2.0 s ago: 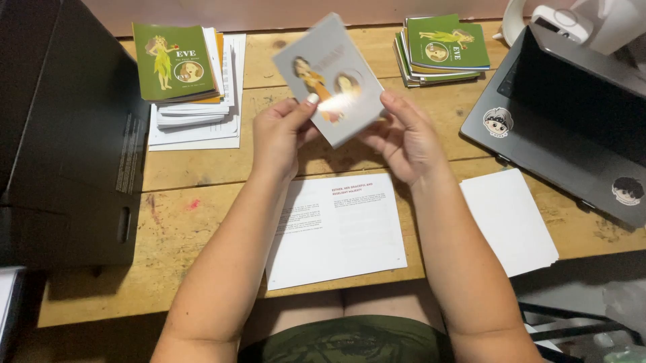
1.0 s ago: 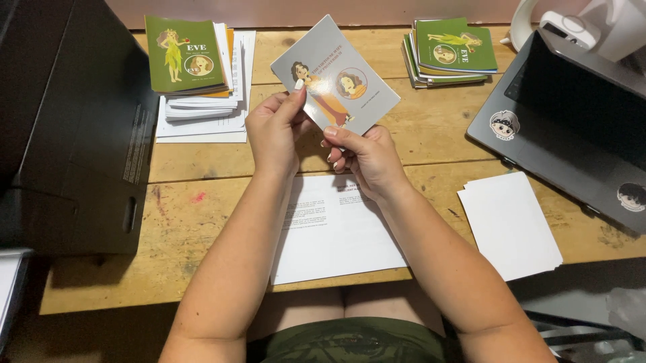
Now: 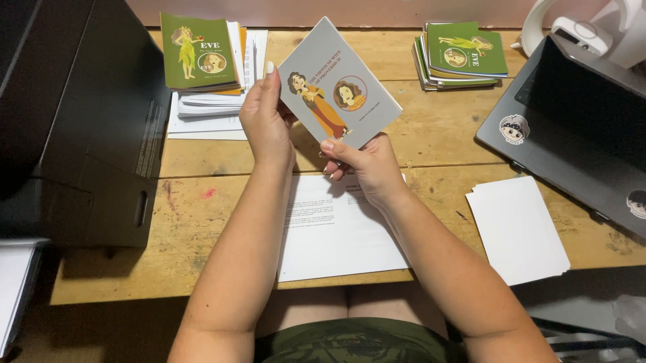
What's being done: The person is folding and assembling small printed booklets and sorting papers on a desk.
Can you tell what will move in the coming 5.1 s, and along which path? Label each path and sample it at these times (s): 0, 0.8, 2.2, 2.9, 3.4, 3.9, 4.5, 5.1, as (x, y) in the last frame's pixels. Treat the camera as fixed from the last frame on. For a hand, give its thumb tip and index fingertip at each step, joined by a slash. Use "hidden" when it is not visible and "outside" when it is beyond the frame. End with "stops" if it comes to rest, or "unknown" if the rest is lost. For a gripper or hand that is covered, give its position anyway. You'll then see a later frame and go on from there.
gray illustrated booklet: (338, 87) (351, 81) (365, 109) (371, 84) stops
white printed Esther sheet: (341, 226) (341, 226) (341, 226) (341, 226) (343, 221) (368, 216) (378, 136) (392, 150)
left hand: (272, 69)/(280, 97) (313, 80)/(306, 63) (346, 278)/(349, 233) (346, 282)/(344, 258) (337, 272)/(341, 261) (288, 219)/(273, 181) (365, 123)/(361, 121) (367, 132)/(360, 115)
right hand: (324, 143)/(326, 149) (332, 136)/(336, 127) (374, 113)/(406, 82) (420, 253)/(421, 244) (444, 229)/(415, 241) (436, 227)/(432, 208) (415, 121)/(398, 120) (386, 145)/(415, 118)

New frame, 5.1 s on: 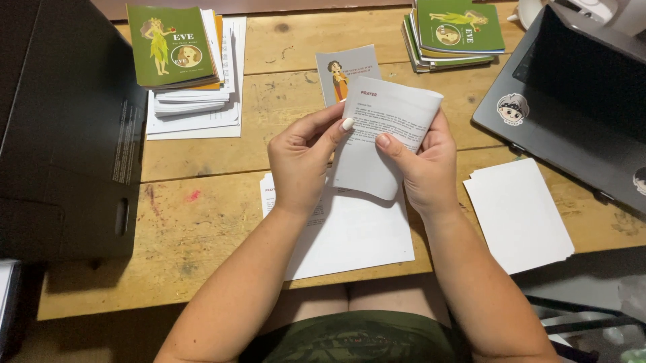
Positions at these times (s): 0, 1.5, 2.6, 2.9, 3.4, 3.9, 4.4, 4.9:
white printed Esther sheet: (382, 139) (390, 139) (373, 135) (371, 178) (318, 298) (367, 118) (370, 150) (364, 124)
left hand: (353, 122)/(344, 103) (354, 128)/(346, 105) (331, 114)/(321, 92) (320, 113)/(330, 82) (330, 224)/(347, 239) (318, 104)/(321, 106) (272, 87)/(277, 89) (351, 142)/(345, 102)
right hand: (374, 134)/(404, 103) (380, 132)/(419, 105) (407, 124)/(412, 130) (403, 147)/(411, 155) (341, 273)/(335, 237) (379, 202)/(403, 159) (361, 213)/(375, 205) (437, 210)/(461, 180)

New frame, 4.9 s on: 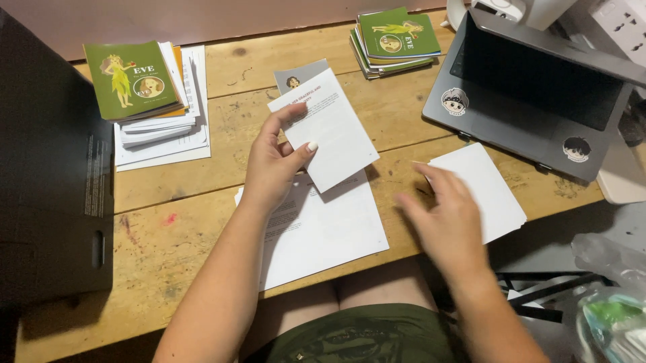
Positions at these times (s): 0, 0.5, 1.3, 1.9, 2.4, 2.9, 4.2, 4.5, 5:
white printed Esther sheet: (325, 129) (326, 137) (323, 134) (322, 134) (321, 134) (317, 153) (285, 152) (276, 121) (278, 127)
yellow Queen Esther cover: (483, 189) (483, 189) (473, 185) (472, 185) (450, 189) (361, 124) (314, 123) (316, 130) (324, 118)
left hand: (314, 146)/(303, 110) (307, 146)/(300, 116) (304, 143)/(291, 110) (304, 141)/(292, 112) (303, 140)/(292, 111) (306, 128)/(317, 127) (286, 119)/(282, 116) (290, 123)/(280, 118) (272, 112)/(270, 103)
right hand: (400, 197)/(416, 167) (442, 206)/(453, 196) (453, 205)/(453, 202) (449, 205)/(459, 208) (463, 200)/(466, 194) (394, 116)/(400, 122) (346, 124)/(344, 129) (347, 130)/(352, 132) (360, 120)/(365, 131)

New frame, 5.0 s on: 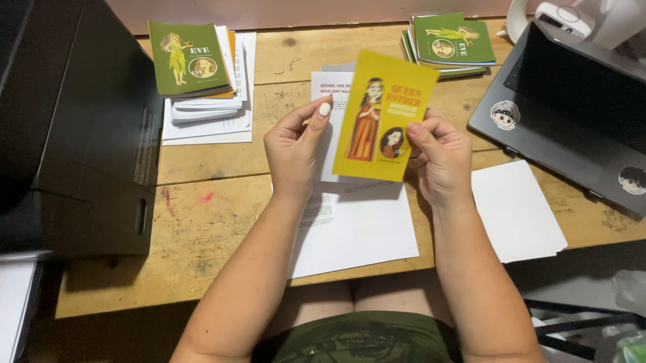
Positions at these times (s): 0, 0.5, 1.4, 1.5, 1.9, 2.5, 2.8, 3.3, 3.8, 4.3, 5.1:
white printed Esther sheet: (329, 121) (349, 94) (351, 134) (354, 132) (358, 97) hidden hidden hidden hidden hidden hidden
yellow Queen Esther cover: (385, 117) (362, 132) (351, 130) (346, 130) (357, 94) (368, 107) stops
white printed Gomer sheet: (350, 224) (350, 224) (350, 224) (350, 224) (350, 224) (347, 222) (343, 221) (364, 220) (412, 155) (375, 183) (393, 172)
left hand: (326, 105)/(324, 96) (333, 109)/(328, 98) (323, 111)/(303, 101) (318, 111)/(297, 104) (363, 233)/(364, 212) (344, 268)/(347, 249) (340, 265)/(343, 254) (316, 241)/(277, 195) (375, 153)/(383, 134) (365, 147)/(362, 149) (366, 147)/(356, 129)
right hand: (409, 123)/(412, 135) (383, 135)/(387, 141) (366, 143)/(380, 112) (360, 142)/(369, 109) (375, 97)/(377, 72) (417, 210)/(422, 189) (442, 215)/(414, 222) (420, 213)/(419, 214) (441, 160)/(407, 142) (372, 166)/(356, 154) (395, 152)/(416, 136)

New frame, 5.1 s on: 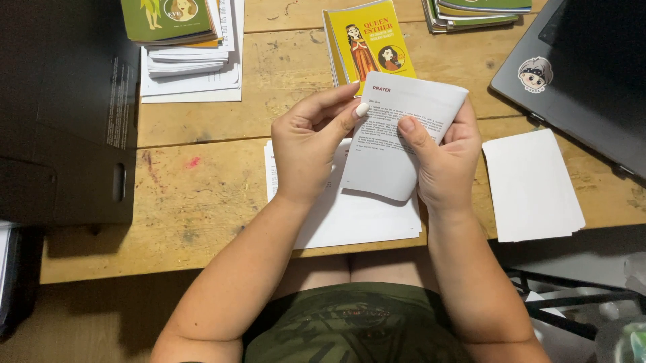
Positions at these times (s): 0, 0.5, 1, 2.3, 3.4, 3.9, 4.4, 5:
white printed Gomer sheet: (398, 136) (398, 135) (399, 134) (382, 132) (316, 310) hidden (400, 67) (406, 62)
left hand: (368, 106)/(357, 83) (369, 108)/(360, 87) (368, 108)/(360, 88) (346, 97)/(333, 68) (350, 219)/(374, 222) (244, 97)/(266, 86) (333, 29)/(335, 29) (360, 87)/(337, 24)
right hand: (401, 113)/(428, 95) (402, 114)/(430, 96) (399, 115)/(431, 95) (415, 110)/(420, 119) (351, 229)/(350, 215) (340, 297)/(345, 300) (484, 206)/(513, 186) (509, 202)/(509, 209)

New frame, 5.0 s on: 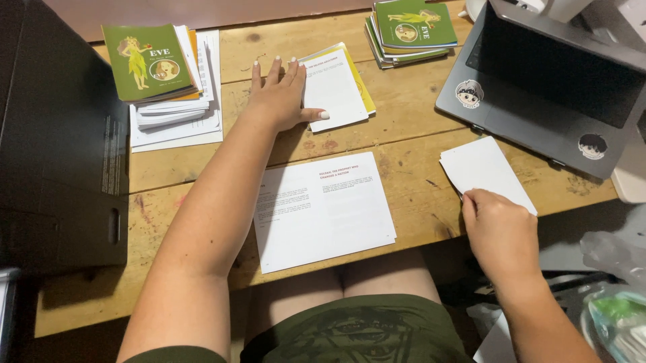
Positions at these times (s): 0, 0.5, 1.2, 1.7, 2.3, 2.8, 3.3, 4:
green Gomer cover: (487, 177) (482, 177) (429, 203) (376, 228) (353, 102) (326, 90) stops
brown Huldah cover: hidden hidden (448, 181) (409, 195) (437, 188) (537, 170) (493, 187) (490, 193)
left hand: (327, 116)/(301, 67) (330, 123)/(308, 67) (401, 178)/(401, 182) (370, 191)/(387, 185) (332, 93)/(328, 99) (313, 87)/(297, 65) (310, 265)/(307, 241) (311, 268)/(312, 243)
right hand: (469, 200)/(470, 206) (482, 196)/(493, 178) (491, 185)/(501, 177) (444, 177)/(441, 172) (460, 179)/(470, 169) (569, 168)/(589, 161) (502, 188)/(525, 168) (371, 252)/(376, 219)

